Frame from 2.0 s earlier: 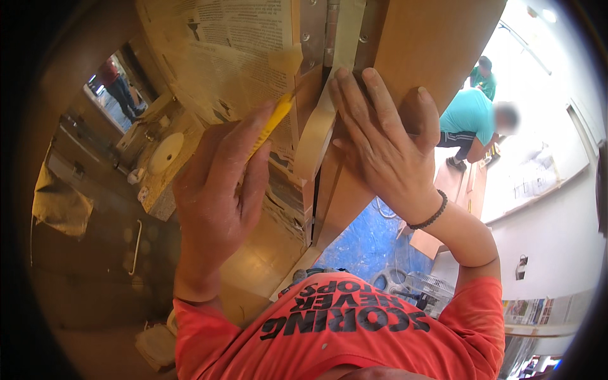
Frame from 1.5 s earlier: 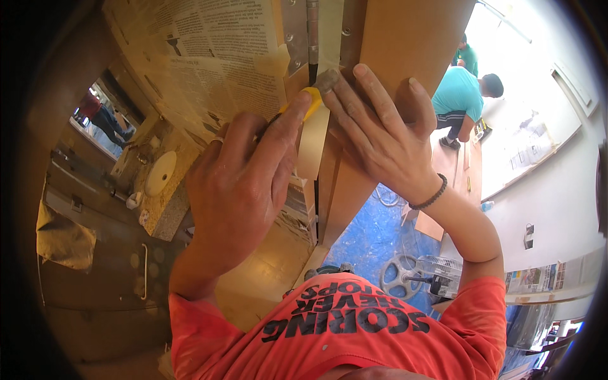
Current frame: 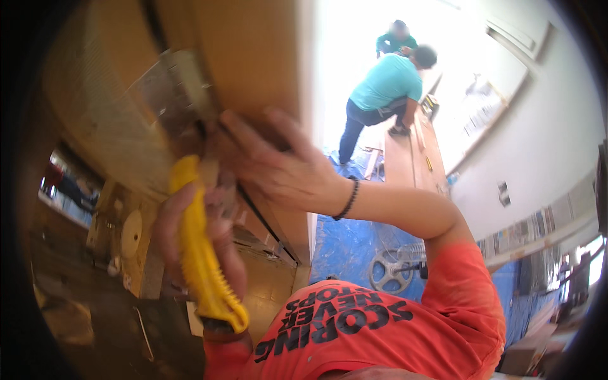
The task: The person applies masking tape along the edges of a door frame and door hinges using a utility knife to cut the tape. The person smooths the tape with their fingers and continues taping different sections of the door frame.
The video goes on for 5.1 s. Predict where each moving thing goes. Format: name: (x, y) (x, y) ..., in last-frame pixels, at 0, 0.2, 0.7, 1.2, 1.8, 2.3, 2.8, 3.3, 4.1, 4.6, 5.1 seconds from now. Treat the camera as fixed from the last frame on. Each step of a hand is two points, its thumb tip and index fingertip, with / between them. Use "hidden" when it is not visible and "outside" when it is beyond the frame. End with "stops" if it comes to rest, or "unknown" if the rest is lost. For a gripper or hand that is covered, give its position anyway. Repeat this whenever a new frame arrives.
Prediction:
yellow utility knife: (202, 242) (235, 215) (248, 201) (248, 194) (251, 189) (255, 185) (262, 188) (262, 198) (249, 187) (263, 177) (268, 184)
left hand: (228, 212)/(181, 181) (241, 193)/(209, 173) (243, 171)/(209, 160) (239, 167)/(211, 156) (238, 167)/(211, 149) (242, 168)/(214, 141) (246, 168)/(223, 147) (249, 173)/(220, 149) (243, 178)/(209, 142) (249, 169)/(214, 135) (255, 175)/(225, 139)
right hand: (251, 169)/(224, 144) (253, 166)/(225, 138) (258, 165)/(237, 142) (255, 162)/(238, 142) (254, 164)/(240, 149) (256, 166)/(244, 149) (263, 162)/(243, 144) (260, 167)/(241, 148) (257, 165)/(241, 149) (262, 160)/(236, 136) (260, 163)/(240, 141)

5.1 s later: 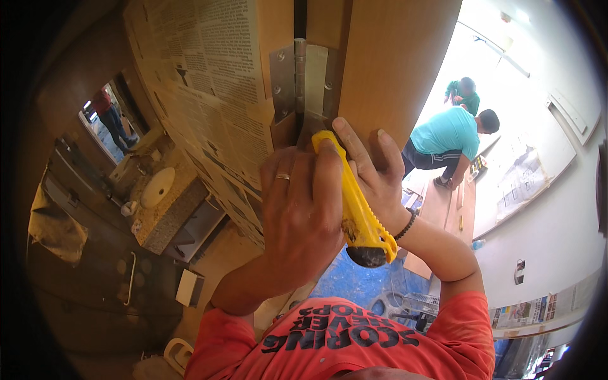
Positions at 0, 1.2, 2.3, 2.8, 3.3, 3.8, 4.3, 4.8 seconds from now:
yellow utility knife: (352, 193) (288, 212) (270, 256) (281, 238) (270, 179) (281, 164) (241, 262) (313, 284)
roll of masking tape: hidden (302, 172) (285, 214) (300, 207) (318, 156) (312, 141) (300, 152) (300, 151)
left hand: (340, 181)/(331, 140) (318, 201)/(299, 195) (286, 247)/(276, 241) (311, 232)/(294, 223) (323, 185)/(302, 156) (327, 160)/(294, 122) (243, 222)/(241, 187) (306, 281)/(308, 258)
right hand: (339, 171)/(330, 146) (332, 90)/(322, 41) (305, 213)/(306, 173) (340, 142)/(333, 129) (348, 79)/(339, 66) (346, 68)/(344, 56) (343, 71)/(342, 60) (343, 68)/(337, 57)

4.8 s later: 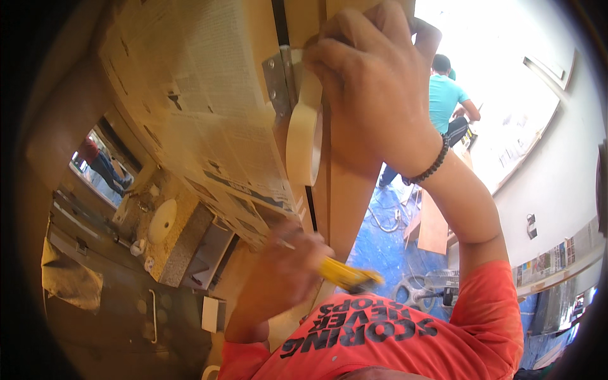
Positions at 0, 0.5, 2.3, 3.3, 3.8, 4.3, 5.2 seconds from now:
roll of masking tape: (303, 145) (306, 143) (305, 147) (307, 145) (308, 144) (301, 145) (304, 166)
left hand: (330, 271)/(327, 248) (402, 316)/(408, 309) unknown
right hand: (326, 65)/(319, 57) (332, 70)/(330, 64) (332, 47)/(318, 45) (335, 52)/(325, 34) (335, 91)/(340, 63) (310, 191)/(309, 170) (296, 211)/(300, 192)

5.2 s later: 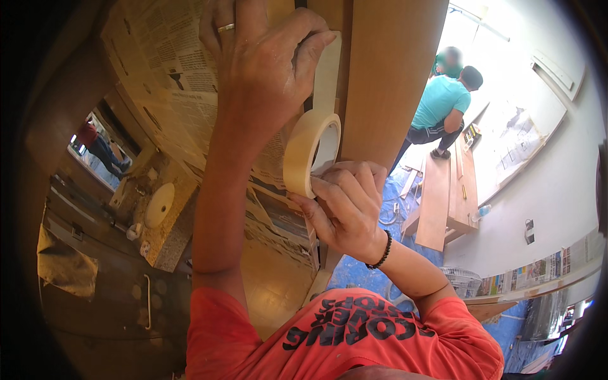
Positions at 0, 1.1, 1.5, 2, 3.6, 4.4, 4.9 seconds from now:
left hand: (318, 35)/(310, 31) (316, 42)/(310, 34) (322, 31)/(311, 17) (308, 14)/(306, 2) (339, 153)/(327, 111) (338, 148)/(334, 100) (337, 150)/(335, 101)

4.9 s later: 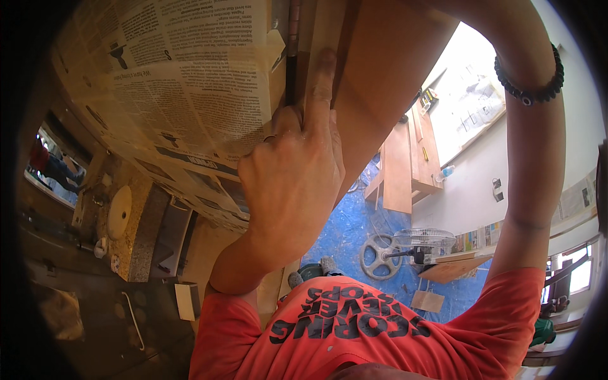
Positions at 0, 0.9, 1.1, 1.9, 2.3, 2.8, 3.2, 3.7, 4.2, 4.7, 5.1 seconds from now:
yellow utility knife: hidden hidden hidden hidden hidden hidden hidden hidden (218, 165) (251, 243) (314, 184)
left hand: (321, 121)/(319, 63) (318, 125)/(314, 73) (318, 127)/(313, 76) (323, 120)/(319, 65) (328, 123)/(310, 74) unknown

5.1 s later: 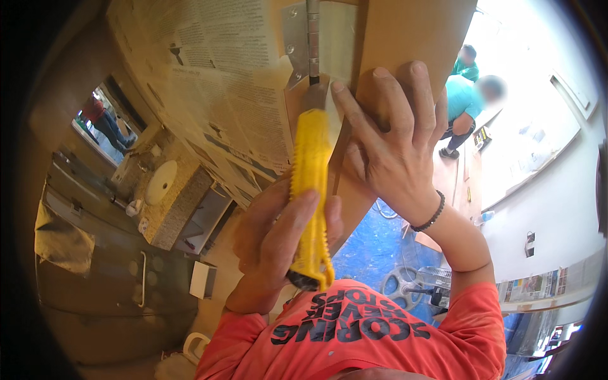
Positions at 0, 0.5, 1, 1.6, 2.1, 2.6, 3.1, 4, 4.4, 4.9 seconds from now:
yellow utility knife: (311, 190) (332, 170) (335, 170) (350, 173) (361, 179) (338, 175) (334, 168) (354, 175) (360, 180) (182, 253)
roll of masking tape: hidden hidden hidden (315, 150) (319, 154) hidden hidden (315, 149) (319, 152) (310, 167)
left hand: (332, 202)/(302, 182) (342, 166)/(320, 145) (343, 165)/(325, 143) (354, 165)/(341, 140) (364, 174)/(356, 146) (345, 168)/(332, 145) (339, 160)/(325, 137) (355, 167)/(347, 140) (355, 173)/(352, 147) (199, 230)/(209, 205)
right hand: (351, 137)/(341, 93) (352, 135)/(339, 91) (351, 136)/(339, 90) (349, 139)/(345, 99) (350, 138)/(350, 110) (348, 136)/(343, 96) (348, 136)/(339, 91) (351, 142)/(347, 106) (351, 138)/(349, 108) (352, 131)/(343, 83)

